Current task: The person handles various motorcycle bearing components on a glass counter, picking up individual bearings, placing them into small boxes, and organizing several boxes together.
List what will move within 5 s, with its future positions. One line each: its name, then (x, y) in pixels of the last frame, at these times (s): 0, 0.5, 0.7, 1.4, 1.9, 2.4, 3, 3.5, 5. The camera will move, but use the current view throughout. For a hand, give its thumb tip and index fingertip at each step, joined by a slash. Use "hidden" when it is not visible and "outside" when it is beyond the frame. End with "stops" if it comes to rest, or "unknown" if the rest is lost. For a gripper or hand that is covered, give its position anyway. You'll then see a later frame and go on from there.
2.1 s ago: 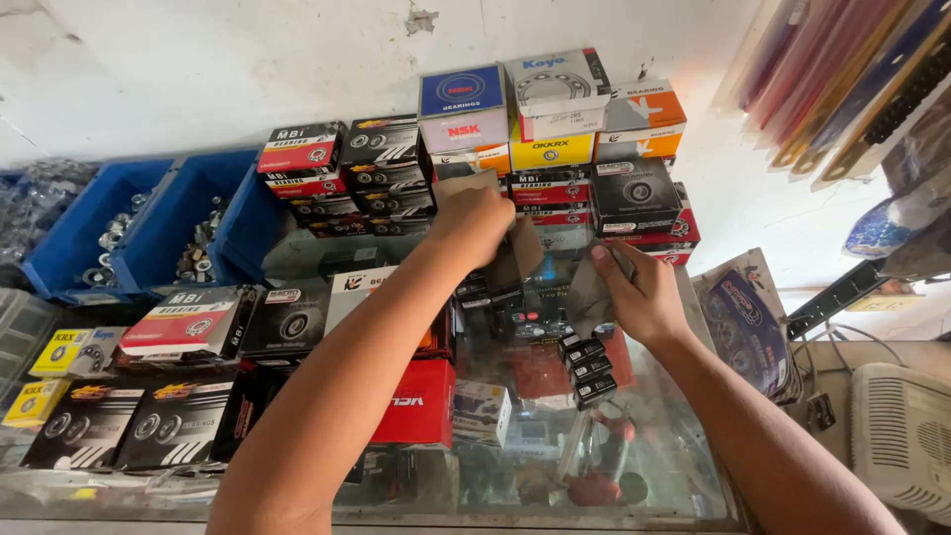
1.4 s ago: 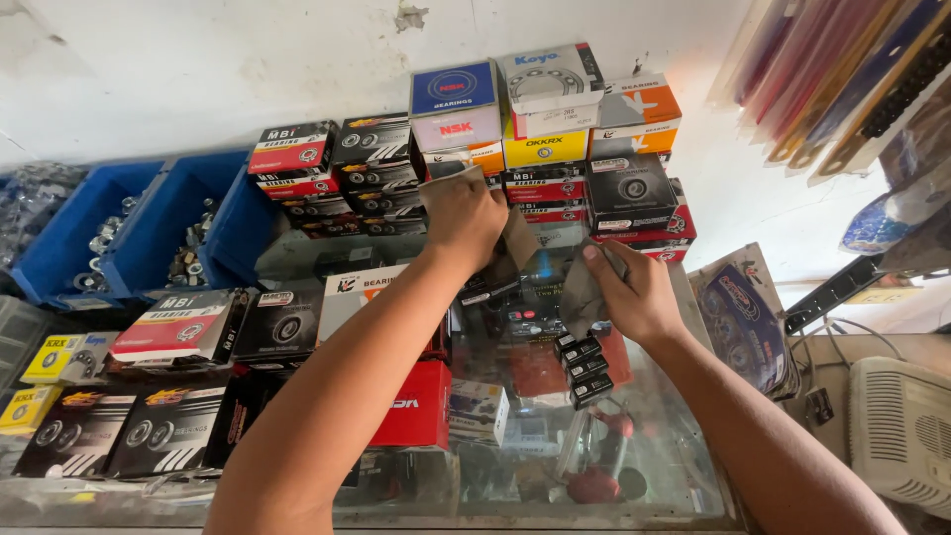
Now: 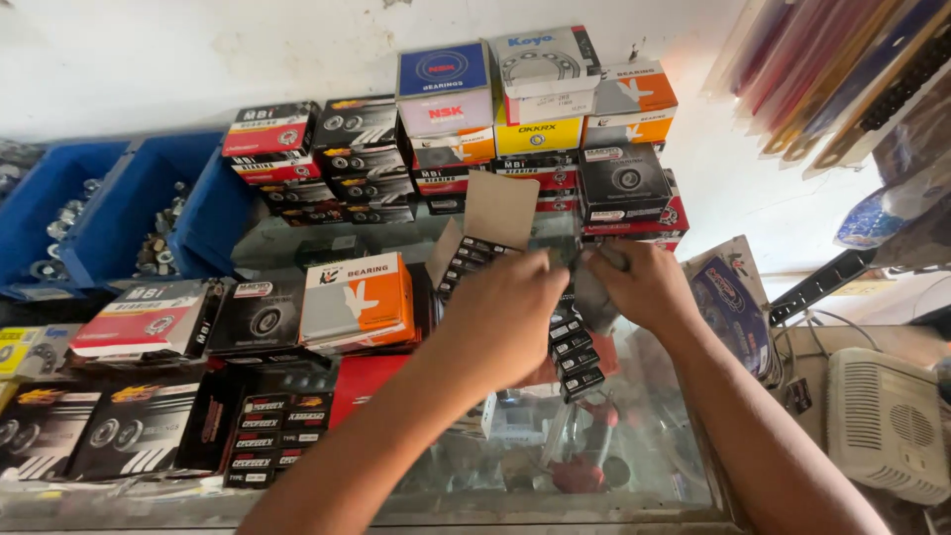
grey cleaning cloth: (594, 294) (602, 309) (601, 297) (633, 309) (588, 345) (598, 322) (643, 294) (594, 370) (620, 349)
small black bearing box: (572, 346) (572, 346) (548, 374) (506, 383) (515, 378) (522, 383) (510, 368) (517, 392) (521, 373)
small black bearing box: (578, 363) (578, 363) (555, 390) (514, 404) (519, 421) stops
small black bearing box: (582, 382) (582, 382) (562, 407) (523, 423) (528, 467) stops
left hand: (538, 309)/(545, 285) (595, 417)/(572, 315) (590, 428)/(554, 329) (556, 427)/(537, 355) (529, 384)/(534, 356) (515, 397)/(547, 349) (544, 396)/(513, 353) (577, 426)/(528, 350) (539, 405)/(534, 341)
right hand: (589, 257)/(604, 259) (584, 275)/(592, 271) (603, 247)/(608, 257) (637, 263)/(625, 278) (587, 378)/(563, 312) (603, 309)/(602, 308) (682, 259)/(662, 276) (566, 366)/(568, 341) (596, 381)/(567, 336)

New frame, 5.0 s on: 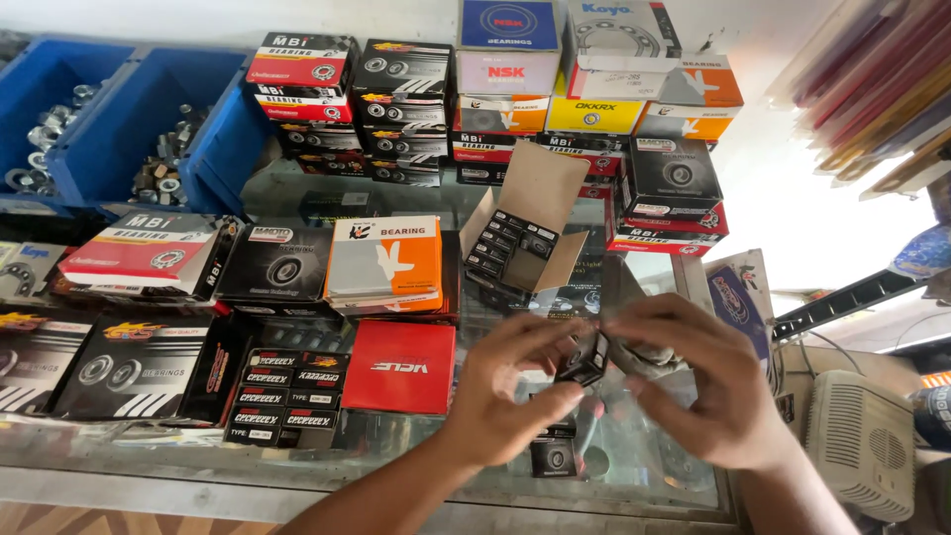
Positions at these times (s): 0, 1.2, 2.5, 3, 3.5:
grey cleaning cloth: (645, 345) (629, 330) (629, 330) (627, 327) (673, 392)
small black bearing box: (584, 360) (527, 234) (545, 256) stops
left hand: (577, 392)/(576, 327) (549, 382)/(562, 328) (248, 329)/(270, 295) (417, 319)/(513, 232) (550, 365)/(595, 337)
right hand: (641, 375)/(619, 326) (535, 252)/(536, 224) (572, 214)/(583, 212) (653, 382)/(623, 323) (693, 395)/(676, 370)

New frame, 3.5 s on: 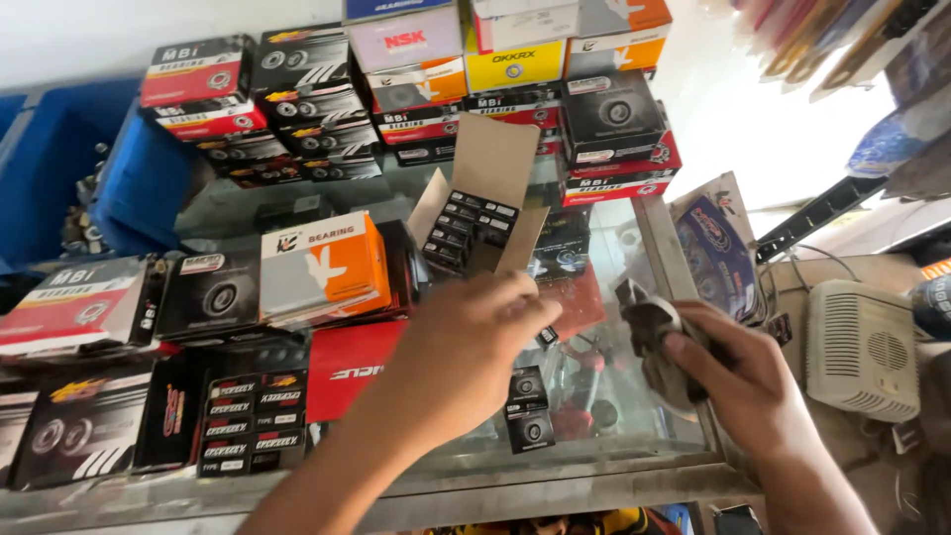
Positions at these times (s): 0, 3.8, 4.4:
grey cleaning cloth: (658, 342) (617, 318) (619, 357)
left hand: (508, 344)/(548, 307) outside (505, 388)/(562, 377)
right hand: (673, 344)/(655, 320) (595, 301)/(609, 289) (623, 394)/(623, 343)

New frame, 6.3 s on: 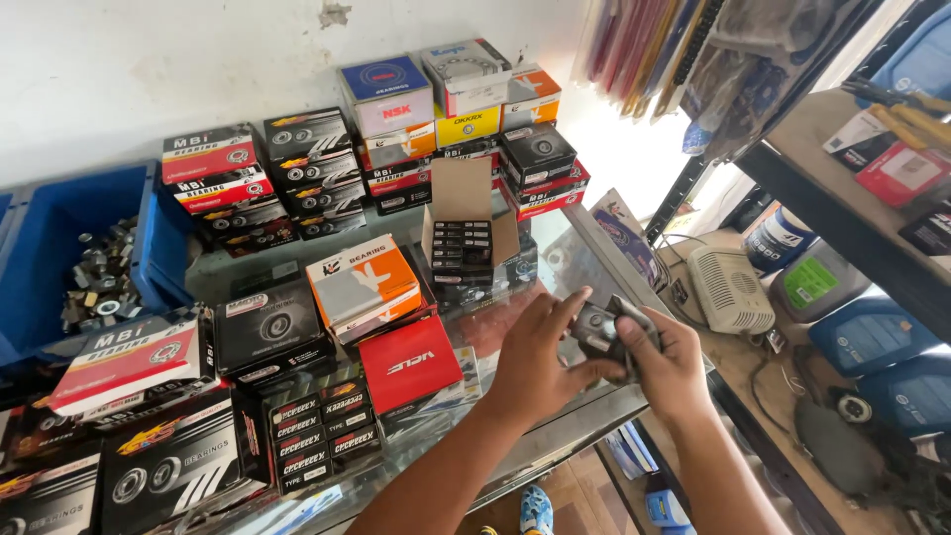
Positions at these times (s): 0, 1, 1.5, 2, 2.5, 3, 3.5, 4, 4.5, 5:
grey cleaning cloth: (632, 330) (591, 339) (607, 327) (607, 331) (611, 339) (606, 326) (580, 337) stops
small black bearing box: (596, 327) (572, 336) (583, 341) (577, 340) (580, 345) (566, 319) (497, 242) (487, 241) (483, 249) hidden
left hand: (622, 375)/(585, 289) (575, 349)/(573, 312) (590, 364)/(581, 316) (587, 362)/(580, 314) (583, 361)/(584, 317) (567, 344)/(554, 290) (573, 400)/(549, 352) (560, 391)/(547, 352) (562, 391)/(546, 351) (563, 384)/(548, 353)
right hand: (615, 326)/(614, 333) (595, 340)/(588, 312) (605, 323)/(592, 326) (599, 331)/(585, 335) (595, 339)/(590, 347) (574, 331)/(574, 288) (490, 253)/(485, 224) (482, 257)/(479, 236) (485, 254)/(482, 237) (496, 258)/(448, 206)

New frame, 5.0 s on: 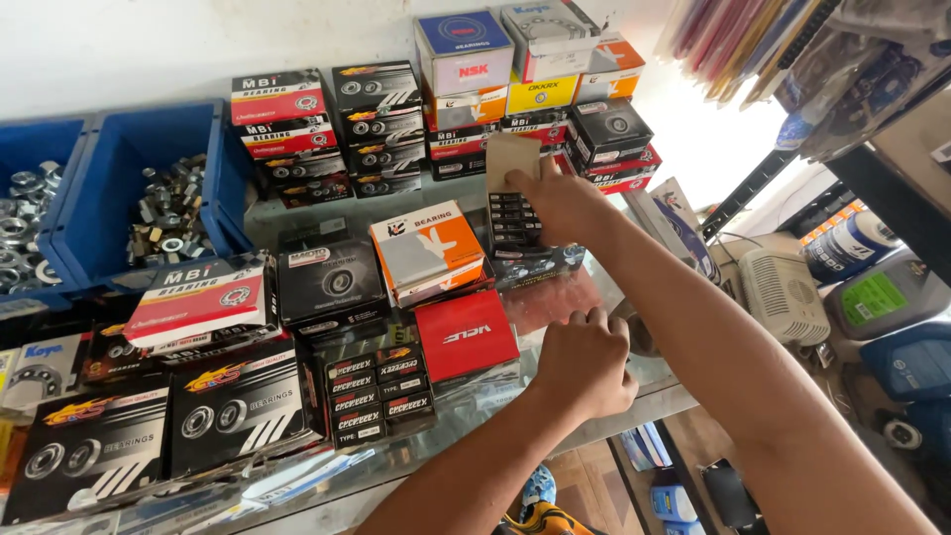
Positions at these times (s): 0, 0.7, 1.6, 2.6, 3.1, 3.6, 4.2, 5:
black bearing carton with brown flaps: (517, 220) (520, 224) (520, 224) (520, 224) (520, 224) (525, 216) (536, 212) (609, 248)
grey cleaning cloth: (636, 327) (664, 332) (660, 320) (684, 338) (676, 341) (668, 343) (674, 345) (680, 346)
small black bearing box: hidden (627, 318) (652, 338) (581, 244) (546, 224) (547, 221) (561, 223) hidden
left hand: (619, 371)/(606, 338) (640, 336)/(623, 296) (658, 356)/(646, 311) (567, 262)/(591, 222) (531, 227)/(557, 212) (544, 233)/(552, 204) (571, 265)/(566, 219) (615, 315)/(584, 284)
right hand: (555, 234)/(512, 175) (648, 328)/(641, 297) (668, 314)/(665, 317) (698, 341)/(701, 314) (689, 344)/(693, 317) (682, 352)/(682, 326) (682, 352)/(682, 326) (681, 367)/(669, 322)

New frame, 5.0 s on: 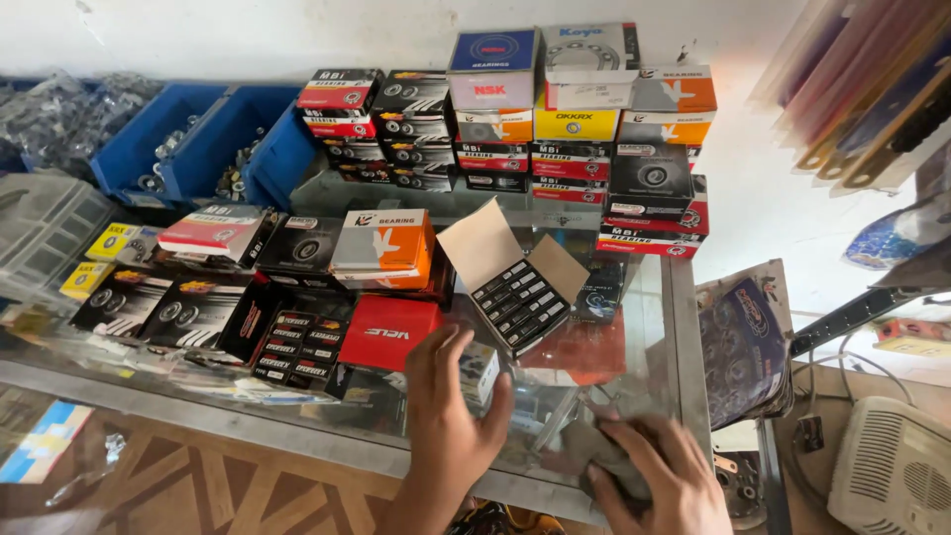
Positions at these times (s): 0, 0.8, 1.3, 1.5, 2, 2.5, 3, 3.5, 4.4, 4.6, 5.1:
black bearing carton with brown flaps: (519, 305) (523, 323) (547, 338) (545, 337) (543, 338) (539, 337) (539, 335) (538, 338) stops
left hand: (500, 375)/(464, 329) (528, 380)/(511, 330) (530, 385)/(501, 333) (525, 383)/(512, 326) (523, 379)/(533, 348) (527, 380)/(535, 354) (516, 373)/(534, 350) (518, 389)/(537, 362) (537, 400)/(540, 384) (517, 401)/(538, 383) (524, 388)/(523, 354)
right hand: (597, 474)/(607, 418) (554, 329)/(560, 288) (602, 388)/(528, 319) (569, 381)/(531, 330) (563, 388)/(530, 339) (564, 384)/(532, 350) (566, 381)/(534, 345) (568, 387)/(537, 353) (580, 372)/(555, 348) (579, 371)/(567, 362) (581, 380)/(558, 361)

